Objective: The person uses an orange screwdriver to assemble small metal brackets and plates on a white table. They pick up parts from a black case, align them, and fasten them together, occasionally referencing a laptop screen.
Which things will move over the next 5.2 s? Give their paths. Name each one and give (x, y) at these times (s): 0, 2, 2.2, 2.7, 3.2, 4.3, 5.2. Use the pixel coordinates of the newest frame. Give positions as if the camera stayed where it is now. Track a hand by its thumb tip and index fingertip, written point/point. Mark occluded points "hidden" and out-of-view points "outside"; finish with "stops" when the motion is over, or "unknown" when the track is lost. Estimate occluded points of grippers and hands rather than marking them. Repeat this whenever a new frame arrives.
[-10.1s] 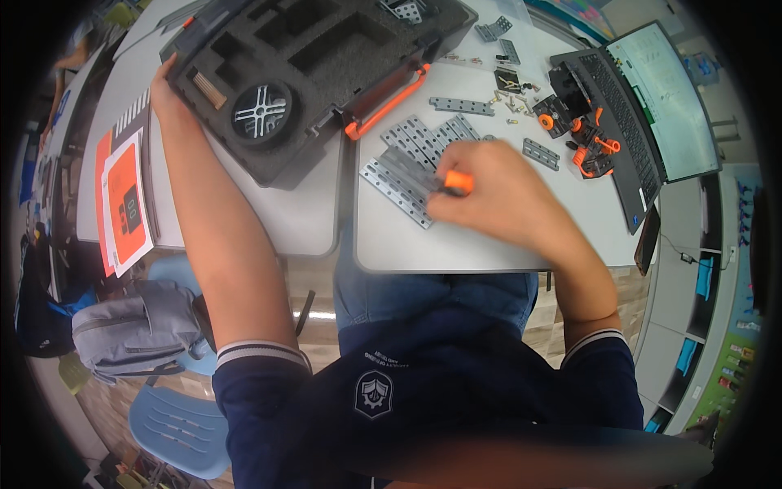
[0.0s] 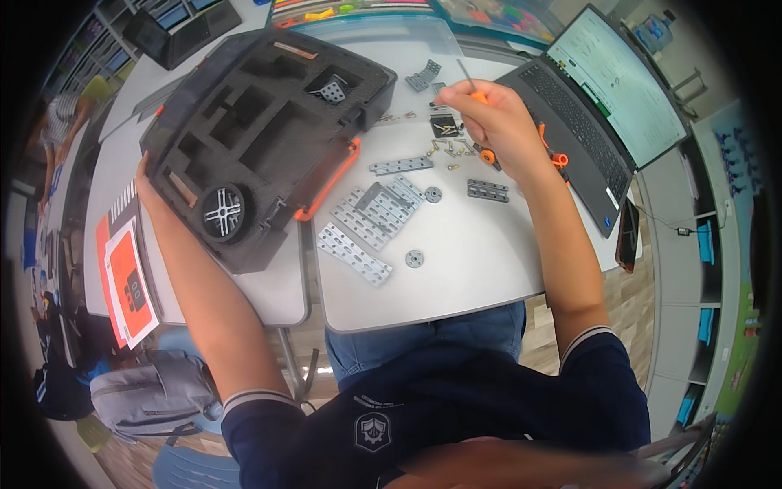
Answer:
orange screwdriver: (477, 94) (434, 74) (358, 60) (449, 81) (455, 147) (457, 149) (334, 81)
small gray metal bracket: hidden (330, 88) (330, 85) (397, 100) (416, 151) (418, 158) (409, 169)
right hand: (442, 94)/(439, 103) (398, 102)/(407, 94) (338, 86)/(354, 76) (404, 100)/(417, 97) (424, 158)/(433, 155) (424, 150)/(430, 144) (331, 99)/(324, 88)

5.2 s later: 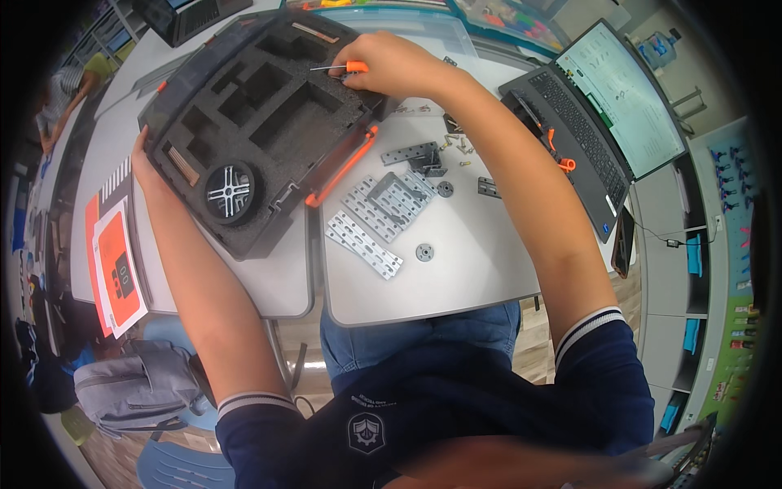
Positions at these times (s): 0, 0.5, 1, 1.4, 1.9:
orange screwdriver: (351, 67) (358, 58) (492, 135) (478, 159) (455, 63)
small gray metal bracket: (340, 76) (345, 67) (452, 131) (439, 162) (441, 162)
right hand: (346, 86)/(339, 74) (350, 72)/(349, 62) (462, 138)/(465, 134) (455, 168)/(458, 161) (446, 67)/(450, 61)

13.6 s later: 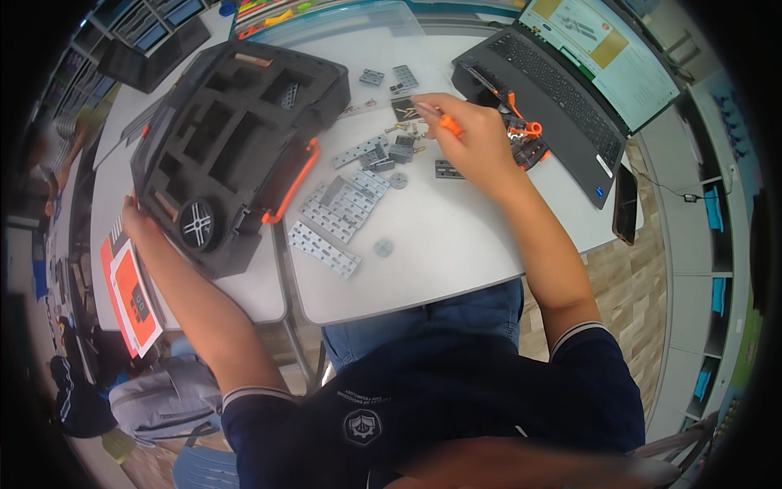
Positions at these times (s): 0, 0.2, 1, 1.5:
orange screwdriver: (446, 122) (441, 128) (511, 216) (498, 215)
left hand: (129, 197)/(137, 188) (93, 217)/(87, 214) (289, 269)/(298, 247) (298, 260)/(304, 238)
right hand: (423, 116)/(416, 105) (418, 120)/(411, 106) (493, 207)/(490, 190) (485, 207)/(481, 194)

